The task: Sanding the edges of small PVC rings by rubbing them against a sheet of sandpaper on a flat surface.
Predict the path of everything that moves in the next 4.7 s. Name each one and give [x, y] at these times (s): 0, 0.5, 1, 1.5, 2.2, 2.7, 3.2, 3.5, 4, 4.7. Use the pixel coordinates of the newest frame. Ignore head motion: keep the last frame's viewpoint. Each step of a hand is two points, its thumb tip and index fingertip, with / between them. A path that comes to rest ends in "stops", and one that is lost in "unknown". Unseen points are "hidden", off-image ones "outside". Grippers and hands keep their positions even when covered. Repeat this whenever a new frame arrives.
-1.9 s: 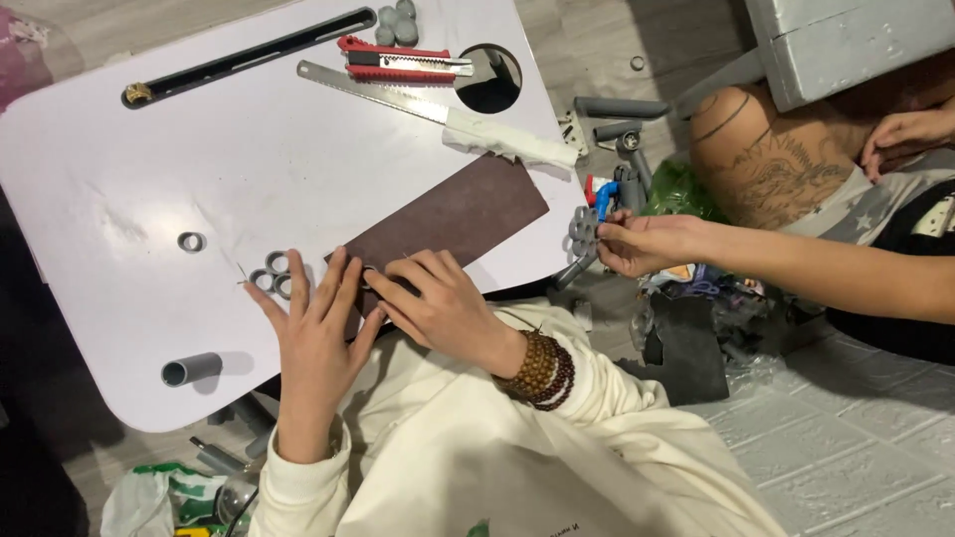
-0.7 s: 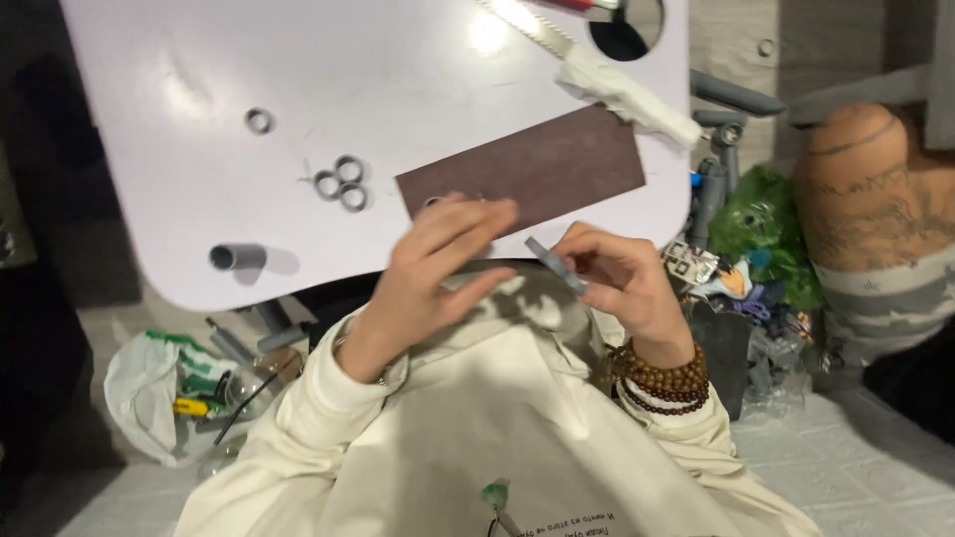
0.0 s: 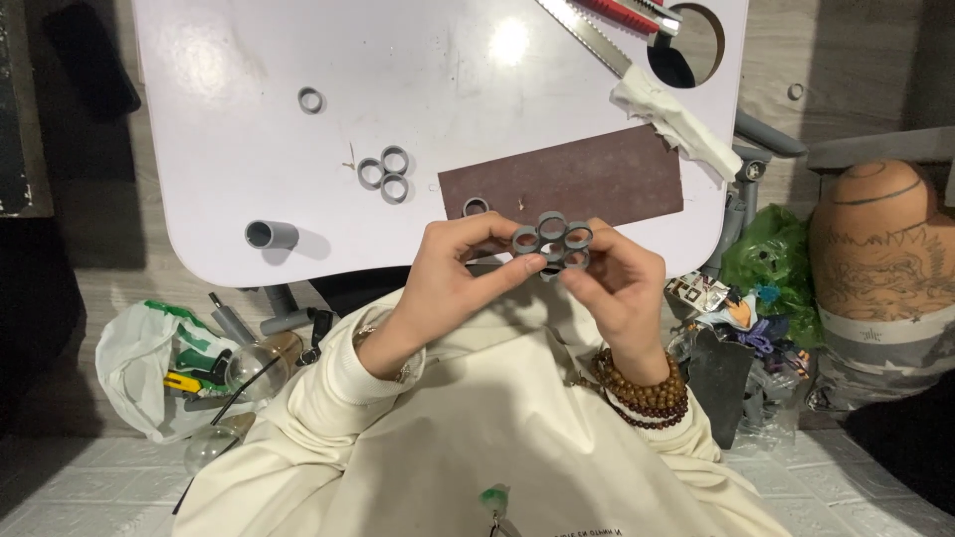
flower-shaped cluster of six gray PVC rings: [551, 245] [547, 241] [545, 244] [543, 244] [550, 250] [557, 259] [556, 253] [550, 255] [566, 233] [584, 188]
left hand: [537, 265]/[535, 249] [531, 255]/[527, 263] [522, 244]/[525, 254] [546, 275]/[533, 260] [545, 281]/[526, 274] [557, 284]/[543, 290] [549, 277]/[531, 289] [543, 273]/[528, 289] [542, 248]/[545, 241] [545, 240]/[546, 201]
right hand: [558, 273]/[562, 257] [550, 255]/[557, 273] [550, 258]/[556, 274] [566, 251]/[563, 267] [565, 257]/[568, 283] [569, 256]/[569, 267] [577, 248]/[559, 264] [580, 259]/[565, 267] [588, 238]/[576, 237] [550, 239]/[573, 183]

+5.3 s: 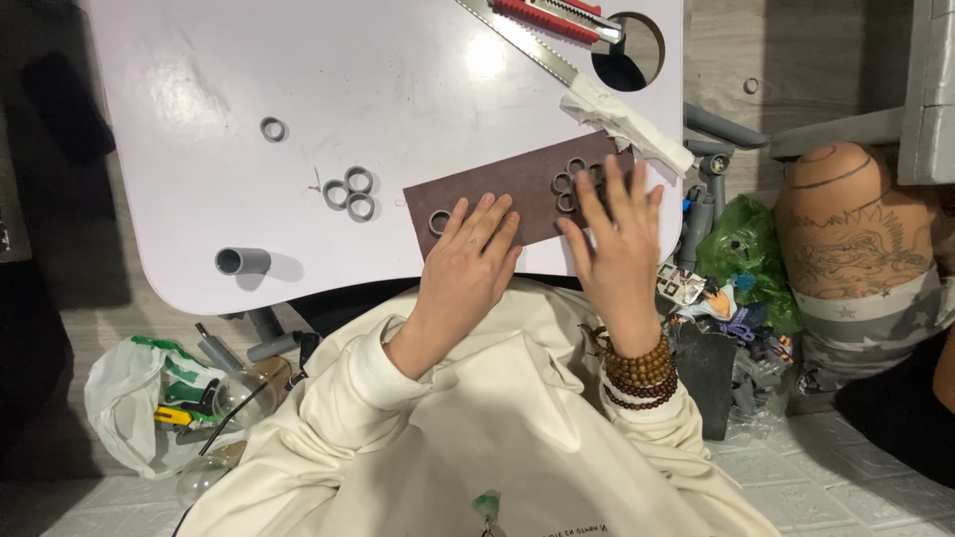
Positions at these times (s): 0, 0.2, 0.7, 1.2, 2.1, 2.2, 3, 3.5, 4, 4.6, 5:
flower-shaped cluster of six gray PVC rings: [579, 185] [579, 186] [524, 218] [522, 221] [534, 222] [534, 216] [532, 219] [530, 212] [537, 214] [539, 213] [497, 204]
left hand: [520, 245]/[516, 213] [517, 242]/[519, 212] [525, 232]/[503, 164] [522, 240]/[517, 201] [514, 234]/[513, 183] [512, 222]/[505, 179] [512, 211]/[514, 209] [530, 226]/[528, 224] [516, 225]/[512, 228] [539, 234]/[521, 158] [506, 212]/[484, 142]
right hand: [560, 220]/[578, 167] [566, 215]/[601, 177] [520, 238]/[553, 213] [536, 241]/[570, 197] [546, 233]/[548, 211] [548, 233]/[549, 214] [546, 233]/[544, 215] [549, 231]/[545, 211] [558, 229]/[554, 210] [562, 226]/[564, 198] [566, 241]/[564, 268]

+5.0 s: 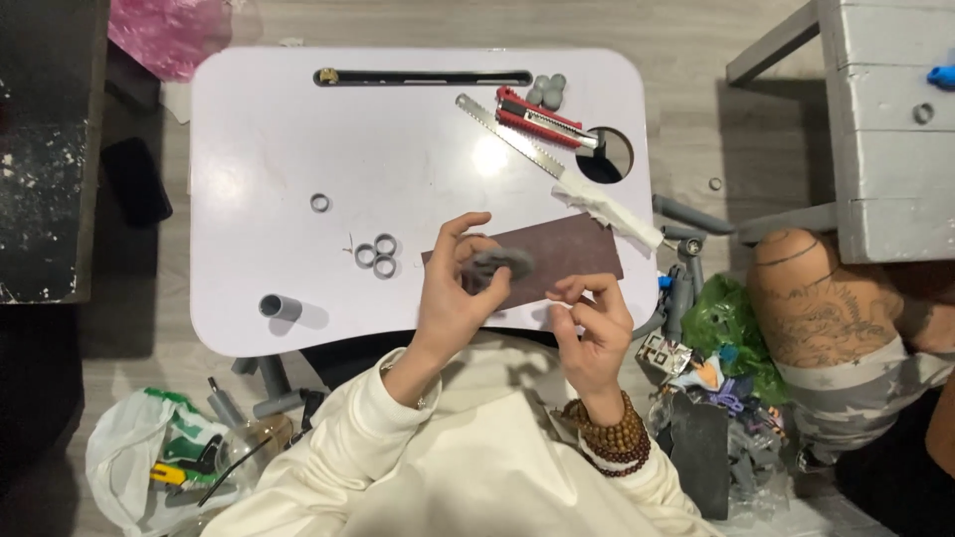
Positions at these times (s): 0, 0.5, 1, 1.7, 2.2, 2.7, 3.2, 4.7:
flower-shaped cluster of six gray PVC rings: [497, 267] [503, 265] [506, 269] [503, 272] [502, 275] [502, 278] [496, 273] [521, 289]
left hand: [505, 274]/[488, 219] [504, 279]/[494, 232] [503, 277]/[498, 235] [499, 277]/[497, 240] [499, 278]/[497, 243] [501, 277]/[500, 242] [497, 272]/[495, 238] [515, 297]/[523, 299]
right hand: [552, 299]/[552, 323] [530, 308]/[548, 343] [532, 300]/[534, 327] [505, 317]/[534, 341] [512, 318]/[536, 344] [519, 311]/[535, 340] [526, 308]/[522, 298] [539, 305]/[545, 286]

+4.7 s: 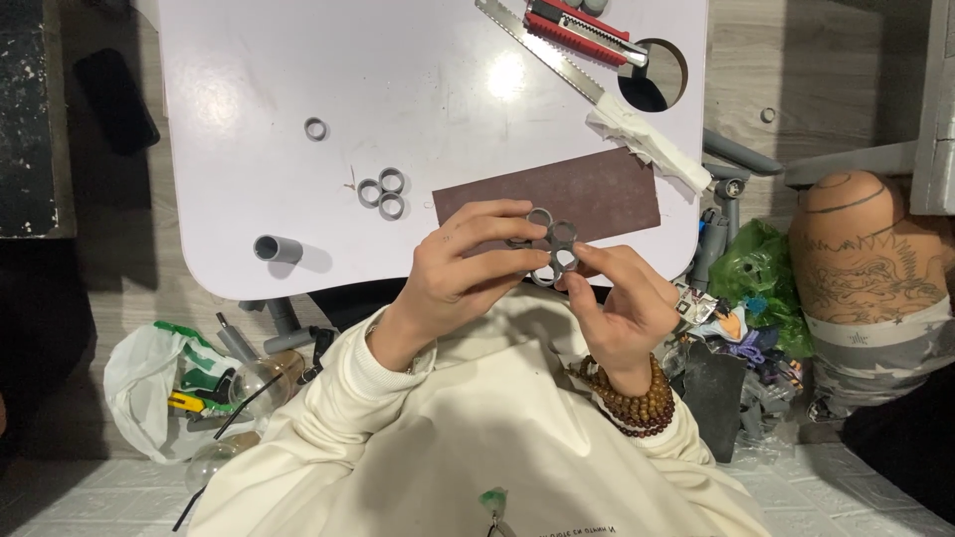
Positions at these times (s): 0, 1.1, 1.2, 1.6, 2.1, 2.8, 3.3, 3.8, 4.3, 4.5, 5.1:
flower-shaped cluster of six gray PVC rings: [543, 246] [543, 256] [540, 256] [536, 259] [541, 267] [540, 272] [534, 281] [536, 271] [543, 257] [543, 252] [543, 245]
left hand: [535, 256]/[546, 261] [527, 252]/[538, 253] [525, 253]/[538, 251] [527, 265]/[540, 261] [523, 271]/[538, 272] [526, 281]/[533, 280] [521, 278]/[532, 278] [525, 277]/[536, 265] [531, 289]/[527, 225] [528, 282]/[528, 228] [532, 275]/[530, 240]
right hand: [564, 264]/[573, 241] [569, 259]/[564, 252] [566, 258]/[560, 251] [555, 263]/[551, 263] [590, 256]/[582, 255] [558, 287]/[562, 266] [550, 297]/[555, 293] [553, 287]/[556, 279] [556, 279]/[559, 277] [558, 266]/[559, 270] [602, 253]/[597, 223]

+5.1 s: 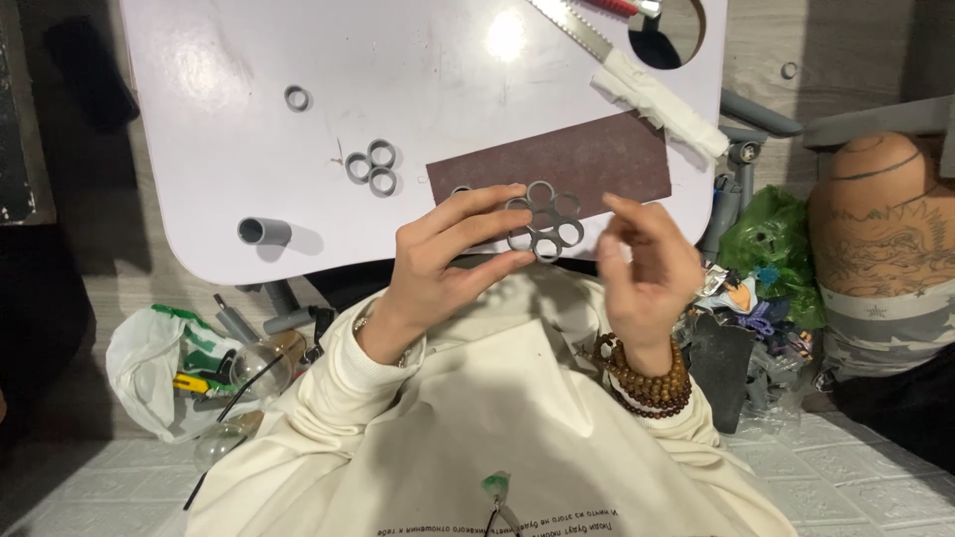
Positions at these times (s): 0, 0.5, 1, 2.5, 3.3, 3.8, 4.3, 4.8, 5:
cluster of three gray PVC rings: [373, 167] [373, 167] [373, 167] [375, 171] [499, 179] [497, 180] [493, 180] [459, 180] [441, 203]
single gray PVC ring: [461, 194] [461, 194] [461, 194] [548, 168] [535, 179] [533, 180] [536, 184] [548, 157] [534, 167]
left hand: [531, 252]/[529, 215] [524, 228]/[523, 178] [472, 218]/[457, 164] [412, 190]/[385, 143] [525, 202]/[522, 163] [526, 205]/[520, 168] [528, 201]/[520, 168] [505, 192]/[490, 153] [487, 214]/[471, 171]
right hand: [605, 228]/[600, 197] [860, 113]/[852, 122] outside [545, 176]/[560, 155] [537, 191]/[539, 163] [538, 185]/[536, 161] [533, 189]/[539, 164] [543, 161]/[560, 138] [527, 175]/[548, 156]

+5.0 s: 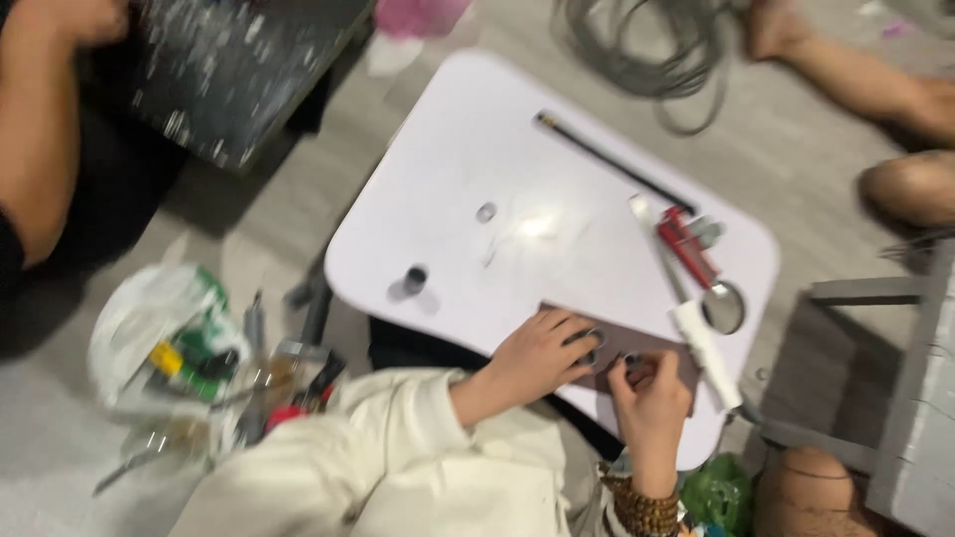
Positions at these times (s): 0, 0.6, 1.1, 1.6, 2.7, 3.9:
cluster of three gray PVC rings: [586, 345] [602, 370] [606, 368] [611, 371] [615, 376] [604, 369]
single gray PVC ring: [634, 362] [669, 387] [666, 376] [647, 392] [661, 404] [640, 408]
left hand: [587, 372]/[593, 339] [601, 395]/[612, 365] [609, 395]/[615, 365] [604, 396]/[618, 367] [609, 403]/[617, 374] [602, 407]/[605, 365]
right hand: [619, 365]/[641, 362] [657, 386]/[679, 390] [652, 371]/[672, 373] [634, 387]/[659, 386] [651, 403]/[668, 397] [630, 411]/[644, 397]

